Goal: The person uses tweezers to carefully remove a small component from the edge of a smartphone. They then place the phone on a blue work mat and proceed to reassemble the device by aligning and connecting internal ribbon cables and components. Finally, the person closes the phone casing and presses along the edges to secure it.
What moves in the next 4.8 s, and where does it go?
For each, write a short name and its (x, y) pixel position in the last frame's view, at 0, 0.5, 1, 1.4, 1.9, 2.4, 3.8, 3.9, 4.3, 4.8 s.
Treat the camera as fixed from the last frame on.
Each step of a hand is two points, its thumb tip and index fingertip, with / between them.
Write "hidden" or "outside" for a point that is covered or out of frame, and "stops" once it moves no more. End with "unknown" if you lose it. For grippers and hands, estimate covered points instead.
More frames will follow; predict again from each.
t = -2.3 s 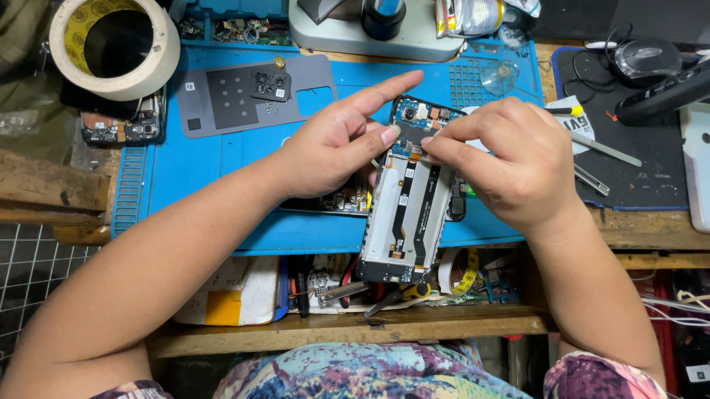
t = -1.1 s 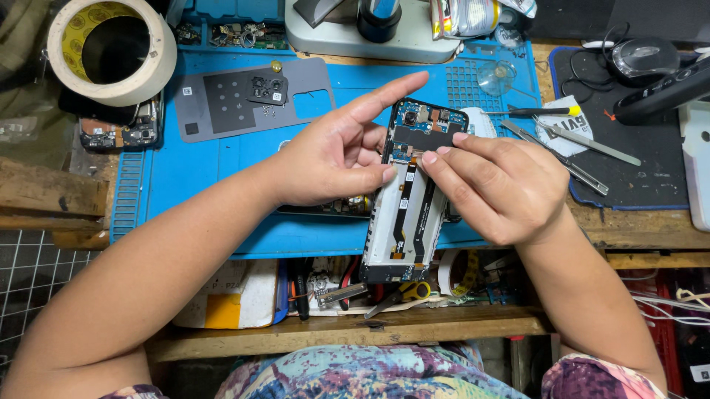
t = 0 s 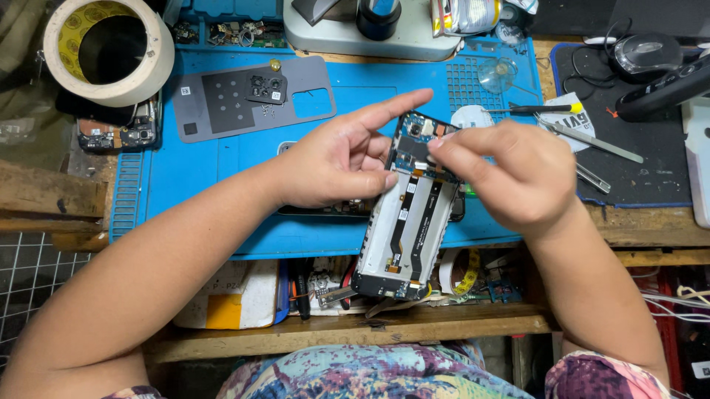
opened phone chassis with ribbon cables: (410, 206) (408, 207) (406, 208) (414, 176) (418, 151) (401, 157) (409, 159) stops
curved metal tweezers: (596, 142) (596, 142) (596, 142) (596, 142) (596, 142) (584, 140) (460, 129) (460, 129) (465, 134) (474, 137)
left hand: (389, 185)/(426, 95) (390, 169)/(419, 91) (391, 168)/(418, 91) (383, 149)/(399, 54) (383, 138)/(382, 32) (368, 133)/(378, 38) (375, 142)/(386, 40) stops
right hand: (451, 153)/(438, 141) (449, 155)/(427, 148) (452, 152)/(424, 143) (466, 134)/(448, 116) (439, 149)/(423, 123) (574, 144)/(578, 122) (447, 136)/(440, 109) (448, 135)/(442, 112) (451, 131)/(463, 125) (451, 135)/(479, 127)

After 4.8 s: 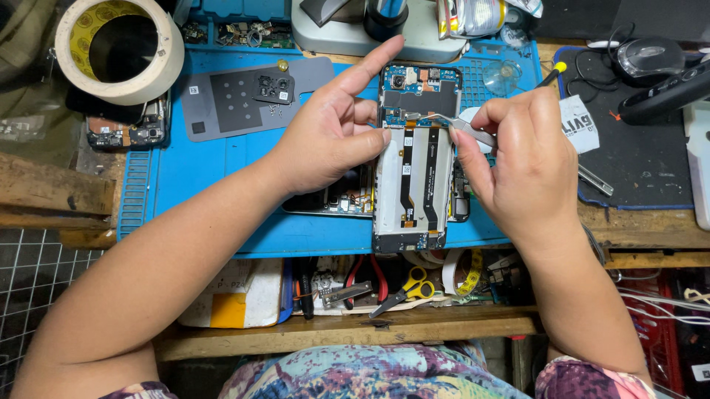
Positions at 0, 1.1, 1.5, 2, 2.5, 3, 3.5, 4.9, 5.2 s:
curved metal tweezers: (479, 135) (476, 139) (478, 139) (478, 139) (483, 139) (480, 153) (486, 129) (466, 136) (475, 137)
right hand: (456, 134)/(484, 126) (450, 139)/(476, 126) (451, 136)/(473, 125) (451, 139)/(469, 129) (452, 142)/(477, 131) (436, 150)/(432, 123) (455, 136)/(459, 102) (452, 137)/(464, 123) (453, 136)/(464, 121)

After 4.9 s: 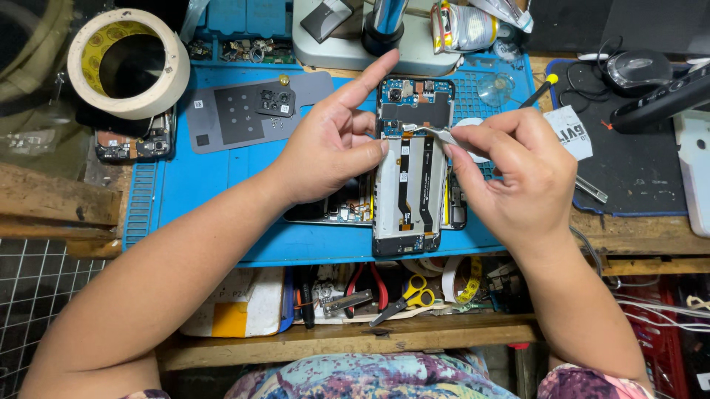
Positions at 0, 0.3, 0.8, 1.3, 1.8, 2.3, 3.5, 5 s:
opened phone chassis with ribbon cables: (412, 167) (415, 168) (412, 167) (414, 171) (416, 171) (417, 173) (413, 175) (403, 153)
curved metal tweezers: (464, 145) (473, 146) (470, 147) (472, 149) (496, 175) (472, 206) (452, 184) (467, 235)
left hand: (381, 153)/(391, 55) (383, 152)/(393, 55) (381, 152)/(391, 59) (385, 153)/(396, 57) (386, 157)/(399, 57) (388, 159)/(401, 61) (398, 162)/(408, 64) (380, 137)/(374, 45)
right hand: (451, 146)/(462, 133) (451, 146)/(462, 132) (450, 156)/(459, 144) (450, 150)/(457, 139) (459, 153)/(467, 129) (426, 179)/(423, 137) (415, 156)/(426, 147) (425, 232)/(431, 229)

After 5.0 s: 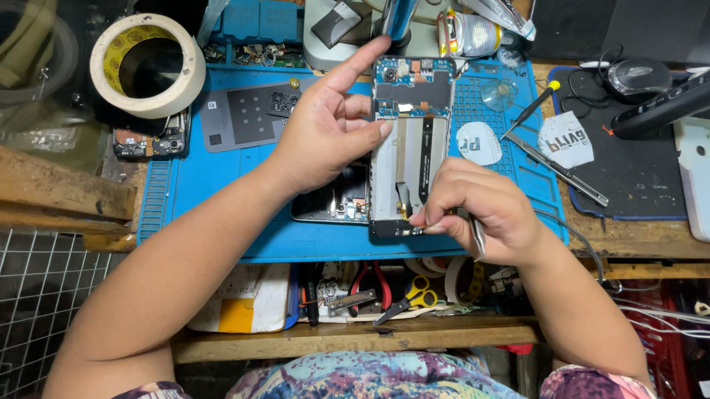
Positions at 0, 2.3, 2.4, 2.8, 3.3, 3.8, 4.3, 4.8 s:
curved metal tweezers: (475, 227) (616, 146) (610, 145) (612, 143) (634, 160) stops
opened smartphone with battery and gray frame: (355, 195) (355, 195) (355, 195) (355, 195) (355, 195) (355, 195) (355, 195) (395, 163)
right hand: (432, 225)/(438, 223) (602, 152)/(612, 135) (602, 153)/(612, 135) (610, 150)/(617, 134) (477, 241)/(478, 160) (472, 234)/(471, 166) stops

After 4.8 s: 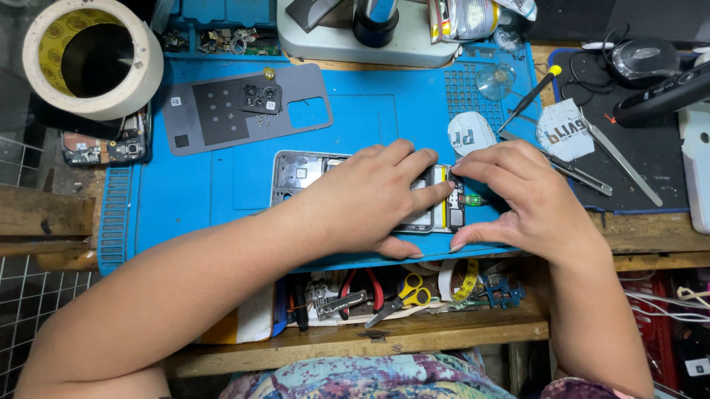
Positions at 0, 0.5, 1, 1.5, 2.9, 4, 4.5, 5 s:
small black speaker module: (456, 202) (456, 202) (456, 202) (456, 202) (456, 202) (476, 183) stops
left hand: (411, 258)/(448, 185) (422, 242)/(446, 186) (422, 243)/(449, 185) (424, 241)/(449, 181) (418, 233)/(445, 150) (428, 213)/(472, 182) (436, 209)/(472, 188) (435, 199)/(454, 177)
right hand: (454, 246)/(458, 171) (455, 249)/(458, 174) (457, 251)/(461, 174) (454, 248)/(459, 172) (451, 239)/(477, 168) (487, 180)/(483, 154) (487, 180)/(484, 161) (486, 190)/(497, 171)

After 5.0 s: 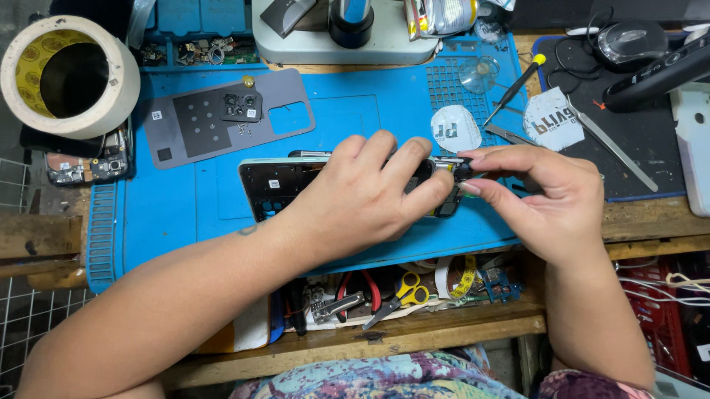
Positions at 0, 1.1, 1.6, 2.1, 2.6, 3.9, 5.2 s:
small black speaker module: (460, 177) (461, 204) (468, 201) (488, 187) (455, 193) (451, 189) (449, 187)
left hand: (420, 197)/(437, 174) (411, 212)/(445, 163) (404, 215)/(436, 156) (404, 213)/(436, 154) (404, 215)/(437, 156) (402, 216)/(441, 159) (406, 210)/(453, 168)
right hand: (471, 185)/(482, 166) (468, 212)/(496, 189) (469, 237)/(474, 177) (489, 225)/(502, 193) (459, 227)/(467, 202) (451, 221)/(459, 199) (441, 213)/(470, 140)

